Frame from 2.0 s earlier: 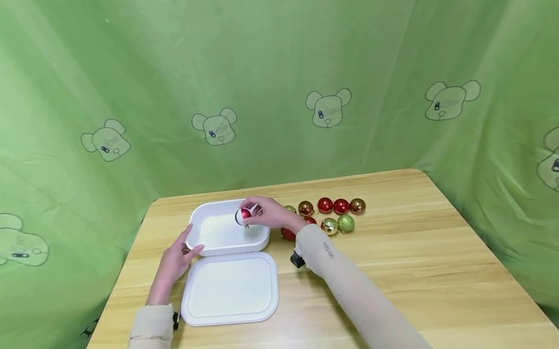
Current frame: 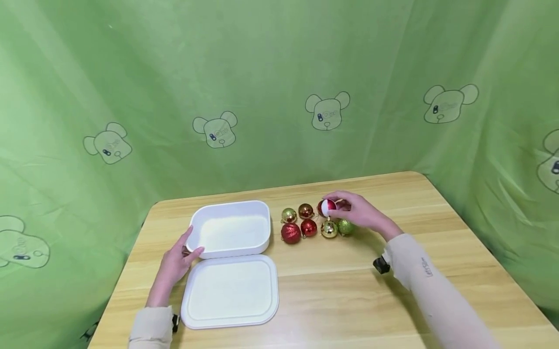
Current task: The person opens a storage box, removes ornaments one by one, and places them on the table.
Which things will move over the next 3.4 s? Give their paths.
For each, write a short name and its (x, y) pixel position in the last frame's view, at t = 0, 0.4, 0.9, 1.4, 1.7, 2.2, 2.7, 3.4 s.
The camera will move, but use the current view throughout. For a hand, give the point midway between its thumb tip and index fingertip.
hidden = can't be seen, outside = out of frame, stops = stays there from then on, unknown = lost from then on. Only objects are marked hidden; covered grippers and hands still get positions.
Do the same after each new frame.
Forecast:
red and white ball ornament: (328, 207) (345, 209) (359, 210) (366, 215) (367, 219) (365, 221) stops
right hand: (339, 205) (353, 206) (368, 208) (375, 213) (375, 216) stops

